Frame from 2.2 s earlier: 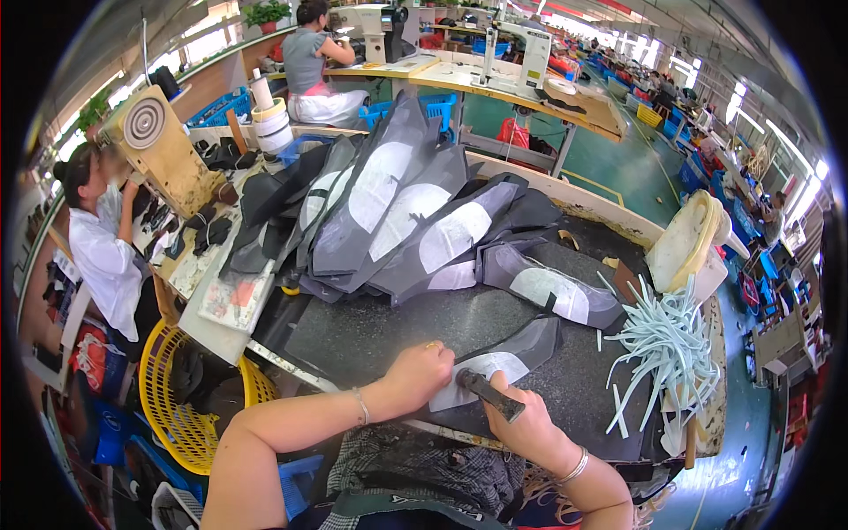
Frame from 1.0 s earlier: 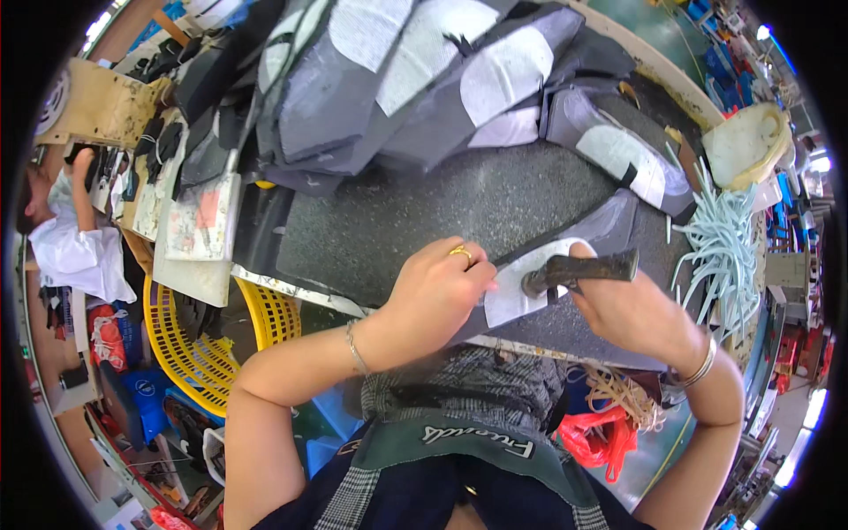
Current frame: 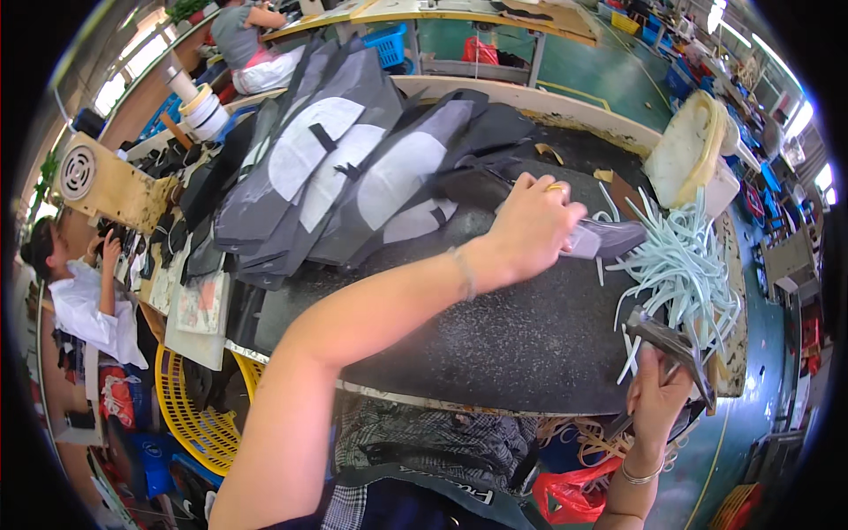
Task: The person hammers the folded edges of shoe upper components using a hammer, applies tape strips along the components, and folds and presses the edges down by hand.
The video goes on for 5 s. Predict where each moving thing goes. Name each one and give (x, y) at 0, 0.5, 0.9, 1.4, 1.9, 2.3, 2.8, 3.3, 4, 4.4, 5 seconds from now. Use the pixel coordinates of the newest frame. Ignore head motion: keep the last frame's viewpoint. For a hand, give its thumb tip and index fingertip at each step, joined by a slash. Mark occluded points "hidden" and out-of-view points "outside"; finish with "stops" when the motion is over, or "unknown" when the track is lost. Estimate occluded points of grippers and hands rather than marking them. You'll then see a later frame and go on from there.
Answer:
metal hammer: (669, 350) (556, 328) (551, 331) (577, 344) (552, 304) (538, 305) (526, 311) (568, 298) (563, 274) (523, 320) (526, 310)
black shoe upper with white patch: (570, 236) (436, 359) (424, 364) (420, 372) (426, 372) (438, 372) (426, 375) (461, 339) (456, 343) (450, 352) (447, 345)
left hand: (564, 247)/(574, 215) (423, 353)/(414, 336) (369, 358)/(381, 340) (477, 328)/(481, 309) (466, 322)/(470, 308) (448, 335)/(457, 320) (422, 355)/(432, 336) (462, 307)/(470, 287) (434, 335)/(446, 321) (420, 351)/(434, 332) (415, 349)/(418, 337)
right hand: (650, 344)/(655, 341) (546, 337)/(547, 328) (532, 339)/(538, 326) (543, 342)/(556, 343) (519, 310)/(526, 302) (514, 314)/(512, 301) (510, 322)/(502, 309) (553, 305)/(553, 287) (552, 292)/(547, 272) (510, 328)/(500, 311) (503, 321)/(501, 315)

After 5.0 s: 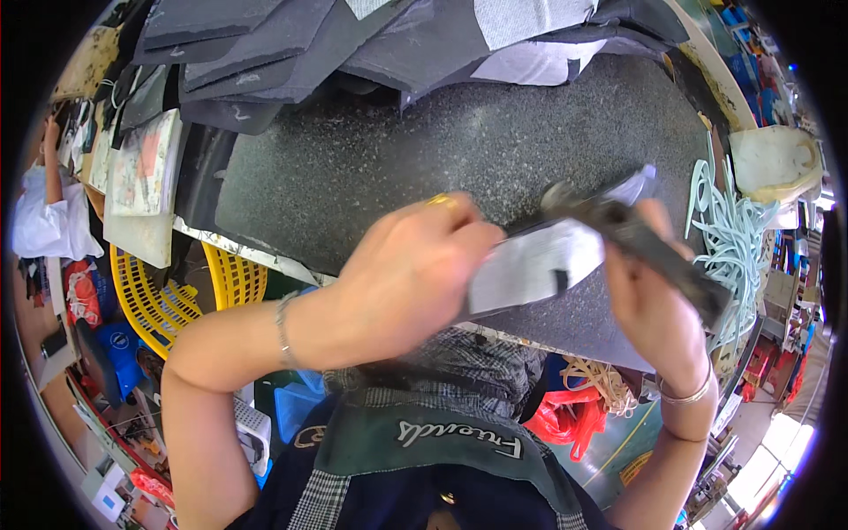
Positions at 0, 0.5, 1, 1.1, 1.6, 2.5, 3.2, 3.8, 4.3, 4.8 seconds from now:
metal hammer: (636, 248) (637, 267) (623, 310) (636, 303) (627, 272) (549, 279) (697, 321) (689, 318) stops
black shoe upper with white patch: (533, 265) (567, 259) (573, 250) (573, 236) (589, 226) (577, 220) (551, 169) (553, 247) (521, 272) (521, 272)
pale blue tape strip: hidden hidden hidden hidden hidden hidden hidden (712, 194) (567, 373) (579, 420)
left hand: (480, 260)/(493, 244) (481, 213)/(509, 187) (474, 252)/(505, 241) (490, 245)/(516, 231) (476, 261)/(499, 228) (457, 284)/(457, 256) (443, 160)/(547, 95) (513, 352)/(571, 320) (538, 451)/(564, 365) (511, 435)/(541, 406)
right hand: (610, 254)/(608, 244) (605, 274)/(627, 227) (604, 320)/(607, 304) (617, 314)/(619, 300) (608, 276)/(616, 254) (545, 275)/(549, 257) (698, 295)/(708, 284) (698, 217)/(704, 222) (571, 432)/(574, 428) (646, 401)/(662, 392)

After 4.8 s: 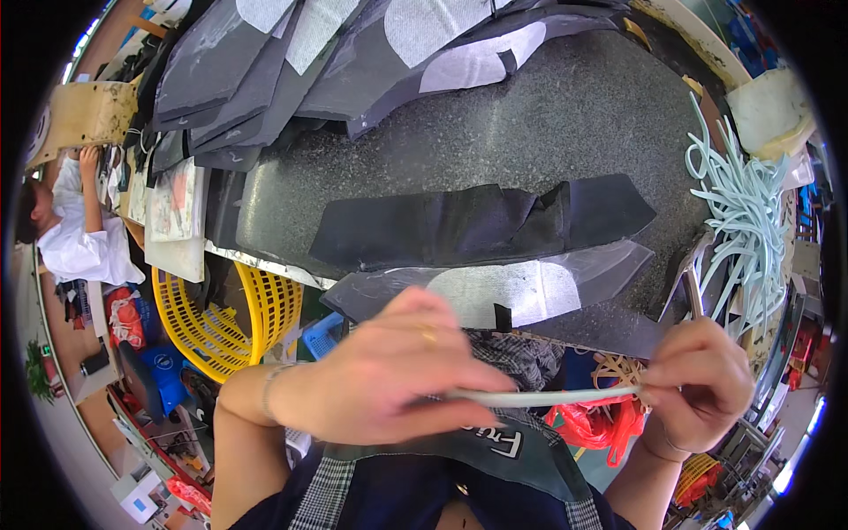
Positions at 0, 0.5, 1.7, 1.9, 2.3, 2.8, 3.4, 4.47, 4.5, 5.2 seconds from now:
black shoe upper with white patch: (490, 262) (490, 262) (482, 262) (477, 257) (489, 253) (490, 254) (486, 253) (489, 258) (488, 257) (503, 251)
pale blue tape strip: (543, 397) (499, 275) (488, 269) (476, 268) (511, 269) (512, 268) (507, 269) (496, 259) (494, 258) (513, 255)
left hand: (476, 412)/(501, 382) (424, 292)/(427, 231) (380, 268)/(383, 245) (420, 287)/(453, 248) (508, 324)/(540, 275) (504, 320)/(536, 273) (502, 319)/(539, 274) (505, 186)/(500, 179) (506, 184)/(500, 176) (492, 254)/(507, 184)
right hand: (628, 379)/(640, 365) (611, 258)/(616, 247) (475, 334)/(467, 286) (578, 284)/(575, 262) (611, 262)/(611, 253) (615, 266)/(620, 244) (615, 267)/(618, 261) (545, 307)/(544, 266) (546, 306)/(545, 266) (576, 186)/(584, 173)

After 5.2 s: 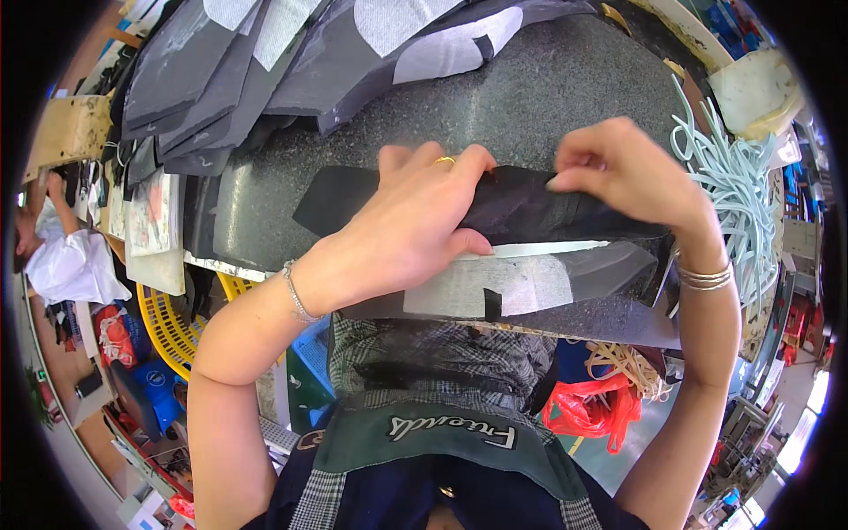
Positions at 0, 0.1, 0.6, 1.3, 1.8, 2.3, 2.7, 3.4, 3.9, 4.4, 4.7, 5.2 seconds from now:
black shoe upper with white patch: (225, 13) (225, 13) (225, 13) (225, 13) (225, 13) (225, 13) (225, 13) (225, 13) (225, 13) (225, 13) (225, 13) outside
black shoe upper with white patch: (493, 245) (496, 248) (486, 269) (497, 284) (503, 288) (487, 287) (468, 282) (428, 258) (412, 268) (438, 246) (514, 75) (644, 52)
black shoe upper with white patch: (398, 21) (398, 21) (398, 21) (398, 21) (398, 21) (398, 21) (398, 21) (398, 21) (398, 21) (398, 21) (398, 21) outside
stack of black shoe uppers: (272, 69) (272, 69) (272, 69) (272, 69) (272, 69) (272, 69) (272, 69) (272, 69) (272, 69) (272, 69) (272, 69) (274, 9)
left hand: (482, 249)/(495, 174) (481, 248)/(494, 174) (443, 281)/(473, 243) (443, 324)/(475, 292) (385, 292)/(389, 248) (339, 269)/(389, 268) (324, 332)/(355, 266) (474, 319)/(483, 287) (455, 356)/(506, 306) (408, 286)/(421, 265) (448, 174)/(466, 121) (308, 56)/outside
right hand: (566, 175)/(574, 162) (600, 143)/(609, 128) (540, 266)/(526, 245) (535, 350)/(525, 302) (449, 339)/(460, 278) (447, 362)/(418, 294) (502, 339)/(474, 293) (549, 317)/(568, 264) (588, 337)/(576, 292) (622, 321)/(678, 221) (635, 141)/(636, 105) (446, 23)/outside

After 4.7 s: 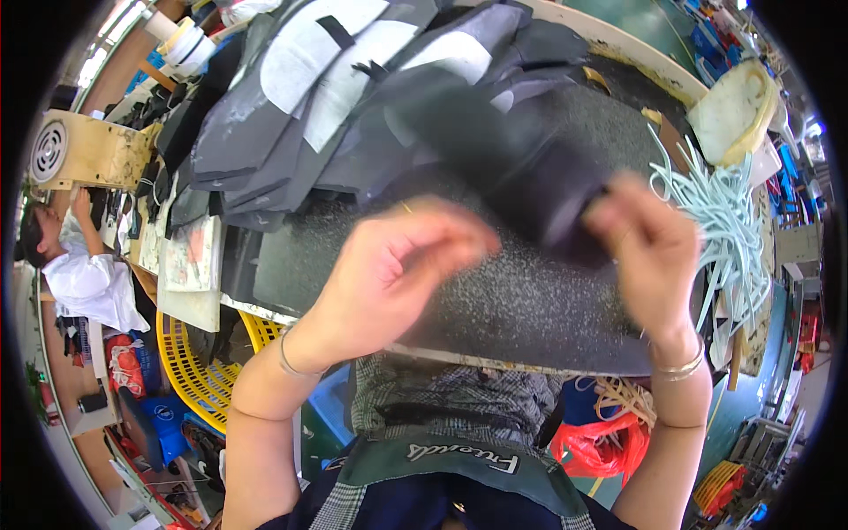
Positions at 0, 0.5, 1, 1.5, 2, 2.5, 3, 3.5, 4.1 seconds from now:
black shoe upper with white patch: (311, 46) (269, 35) (274, 46) stops
black shoe upper with white patch: (510, 159) (621, 156) stops
black shoe upper with white patch: (444, 60) (394, 67) (383, 85) (399, 52) (461, 173) (515, 301) (496, 305) stops
pale blue tape strip: hidden hidden hidden hidden hidden (672, 194) (590, 282) (523, 260) (532, 399)
stack of black shoe uppers: (338, 113) (320, 84) (313, 94) (315, 114) stops
left hand: (463, 238)/(475, 199) (347, 130)/(385, 51) (356, 144)/(387, 68) (377, 72)/(379, 32) (343, 186)/(374, 135) (496, 372)/(532, 356) (551, 380)/(563, 309) (453, 252)/(466, 253) (489, 408)/(518, 372)
right hand: (607, 198)/(609, 168) (459, 103)/(450, 41) (432, 102)/(419, 37) (405, 97)/(441, 55) (559, 213)/(575, 164) (680, 208)/(680, 198) (583, 344)/(587, 330) (596, 292)/(600, 273) (539, 428)/(547, 353)

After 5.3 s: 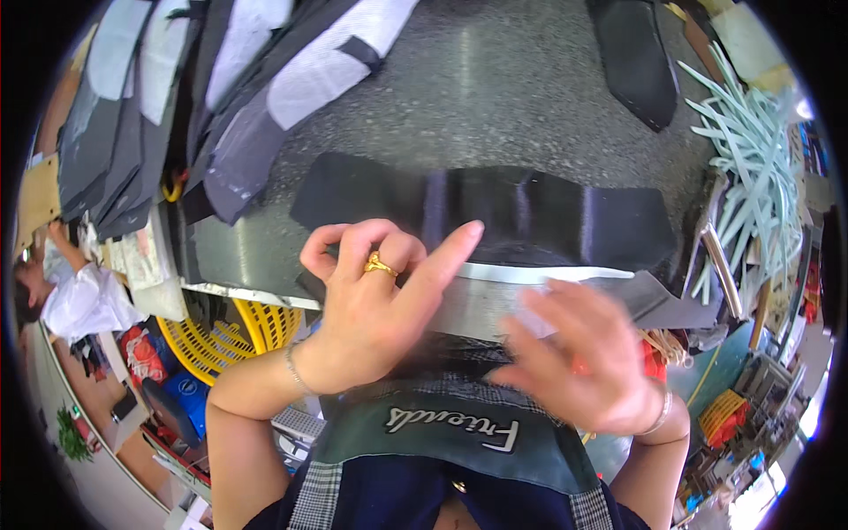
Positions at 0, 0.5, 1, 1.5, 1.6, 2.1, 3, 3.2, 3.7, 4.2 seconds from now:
black shoe upper with white patch: (497, 258) (458, 264) (480, 271) (495, 302) (496, 295) (498, 290) (493, 287) (455, 269) (414, 246) (427, 264)
pale blue tape strip: (510, 274) (458, 266) hidden hidden hidden hidden hidden hidden (540, 295) hidden
left hand: (419, 284)/(464, 249) (372, 257)/(375, 232) (446, 268)/(475, 217) (431, 331)/(470, 287) (431, 338)/(467, 297) (366, 299)/(367, 266) (362, 341)/(376, 280) (407, 322)/(428, 283) (480, 295)/(493, 273) (459, 337)/(512, 291)
right hand: (524, 353)/(531, 312) (500, 363)/(498, 293) (569, 280)/(543, 242) (544, 342)/(536, 302) (534, 360)/(527, 315) (469, 362)/(468, 296) (520, 346)/(496, 298) (544, 349)/(527, 300) (576, 297)/(613, 241) (611, 329)/(578, 297)

